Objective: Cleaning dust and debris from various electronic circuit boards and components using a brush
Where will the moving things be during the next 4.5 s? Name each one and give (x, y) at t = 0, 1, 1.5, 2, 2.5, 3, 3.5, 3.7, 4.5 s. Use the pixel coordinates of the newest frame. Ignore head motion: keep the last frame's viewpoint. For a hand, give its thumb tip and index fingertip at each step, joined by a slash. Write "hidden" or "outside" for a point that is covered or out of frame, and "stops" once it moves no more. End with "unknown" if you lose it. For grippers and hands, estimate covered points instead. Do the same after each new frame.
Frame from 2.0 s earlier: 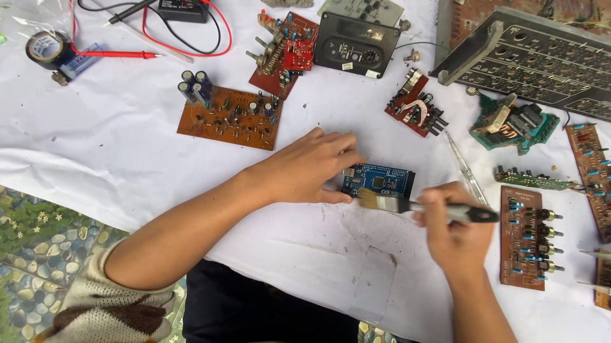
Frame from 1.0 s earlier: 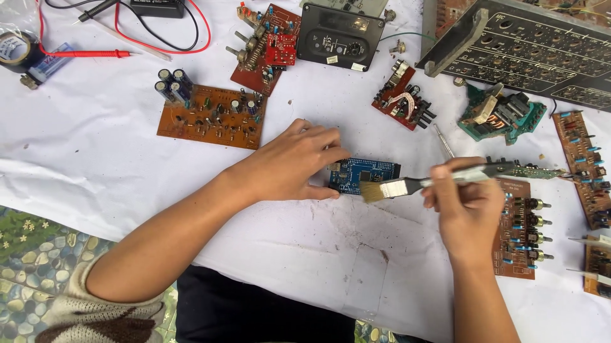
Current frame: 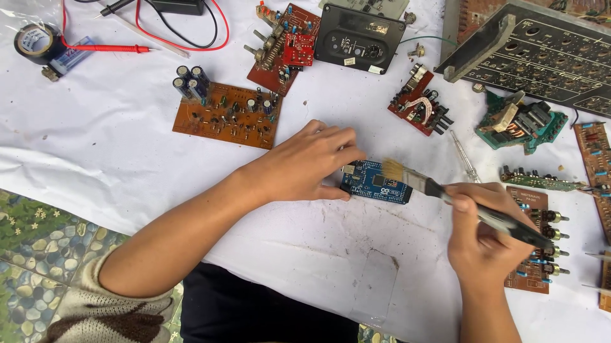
black-handled paintbrush: (458, 201) (474, 202) (464, 202) (431, 205) (447, 204) (448, 206) (490, 211) (484, 211) (475, 198)
right hand: (460, 190)/(452, 194) (482, 196)/(472, 199) (460, 189)/(451, 193) (422, 196)/(419, 201) (444, 198)/(436, 198) (444, 198)/(439, 204) (500, 213)/(476, 202) (471, 193)/(457, 198) (477, 191)/(463, 187)

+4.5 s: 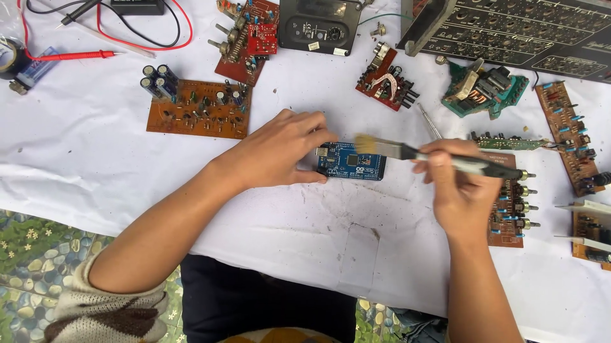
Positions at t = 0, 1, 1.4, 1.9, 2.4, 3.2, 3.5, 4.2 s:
black-handled paintbrush: (437, 159) (446, 166) (473, 182) (439, 189) (443, 163) (448, 161) (441, 163) (442, 171)
blue Arduino board: (350, 161) (349, 161) (359, 155) (352, 154) (349, 155) (309, 98) (307, 89) (321, 101)
left hand: (323, 182)/(336, 141) (323, 178)/(334, 141) (327, 166)/(348, 140) (337, 160)/(339, 141) (329, 140)/(333, 149) (291, 96)/(281, 69) (278, 73)/(283, 54) (314, 118)/(308, 79)
right hand: (437, 151)/(426, 151) (444, 149)/(428, 168) (477, 167)/(464, 177) (448, 189)/(436, 184) (451, 154)/(438, 161) (454, 156)/(447, 148) (444, 159)/(436, 156) (446, 165)/(437, 163)

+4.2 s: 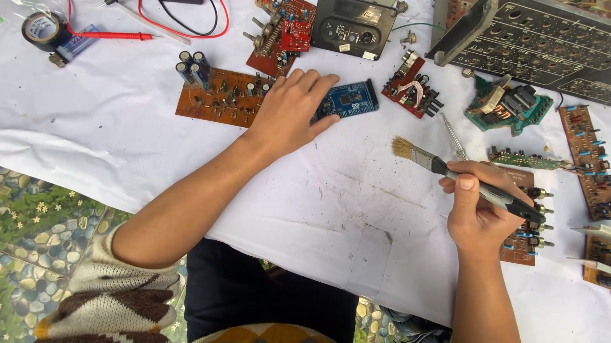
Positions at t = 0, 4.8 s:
black-handled paintbrush: (463, 179) (388, 158)
right hand: (469, 173)/(458, 171) outside

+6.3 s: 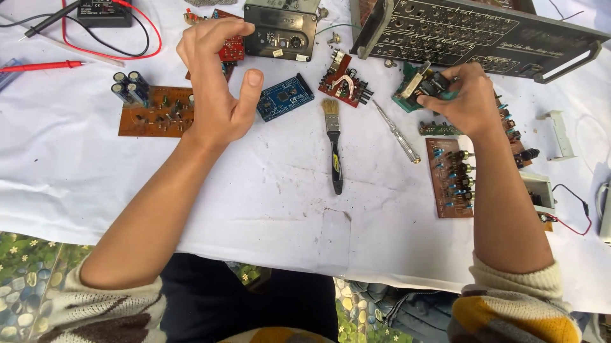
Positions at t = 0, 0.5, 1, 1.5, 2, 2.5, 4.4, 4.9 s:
black-handled paintbrush: (334, 145) (334, 145) (334, 145) (334, 145) (334, 145) (334, 145) (329, 134) (344, 130)
red-brown circuit board with three knobs: (220, 38) (220, 38) (211, 49) (218, 47) (218, 49) (218, 51) hidden hidden
small bright red circuit board: (231, 48) (231, 48) (231, 48) (231, 48) (247, 39) (257, 56) hidden hidden
black rectangular speaker: (280, 33) (280, 33) (280, 34) (306, 30) stops
left hand: (252, 71)/(245, 28) (164, 29)/(168, 7) (177, 41)/(187, 34) (172, 76)/(189, 48) (181, 66)/(190, 52) (184, 64)/(189, 50) unknown
right hand: (422, 100)/(444, 79) (417, 75)/(439, 52) (296, 27)/outside (268, 17)/(249, 1) (247, 39)/(246, 36) (266, 35)/(257, 27) (319, 115)/(336, 109) (342, 111)/(348, 111)

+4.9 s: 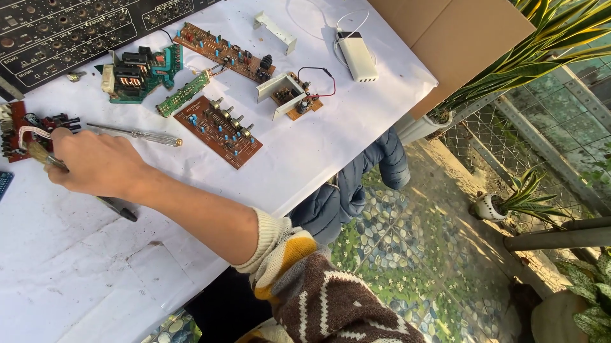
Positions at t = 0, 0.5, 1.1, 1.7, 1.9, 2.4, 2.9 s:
black-handled paintbrush: (80, 180) (19, 137) outside outside (8, 142) (56, 173) (29, 222)
red-brown circuit board with three knobs: hidden (28, 248) (44, 258) (37, 263) (32, 263) (40, 265) (58, 259)
right hand: (56, 166)/(72, 157) (7, 147)/(5, 119) (0, 152)/(26, 149) (44, 146)/(34, 135) (46, 139)/(26, 132) (58, 113)/(59, 120) (11, 199)/(23, 195)

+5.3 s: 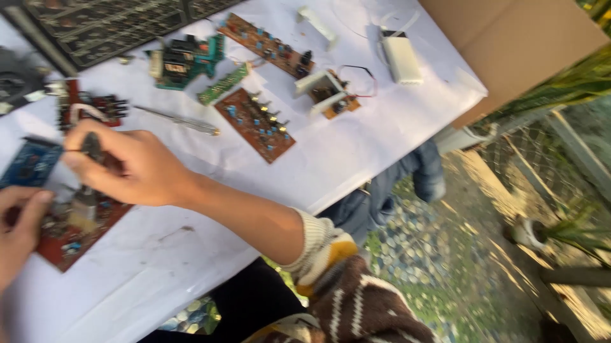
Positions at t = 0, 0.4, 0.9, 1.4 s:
black-handled paintbrush: (88, 181) (69, 186) (60, 168) (105, 168)
red-brown circuit board with three knobs: (84, 221) (80, 214) (73, 216) (62, 225)
left hand: (45, 196)/(49, 197) (27, 197)/(41, 202) (15, 198)/(24, 200) outside
right hand: (70, 160)/(78, 163) (54, 152)/(73, 165) (55, 139)/(73, 131) (102, 148)/(145, 141)

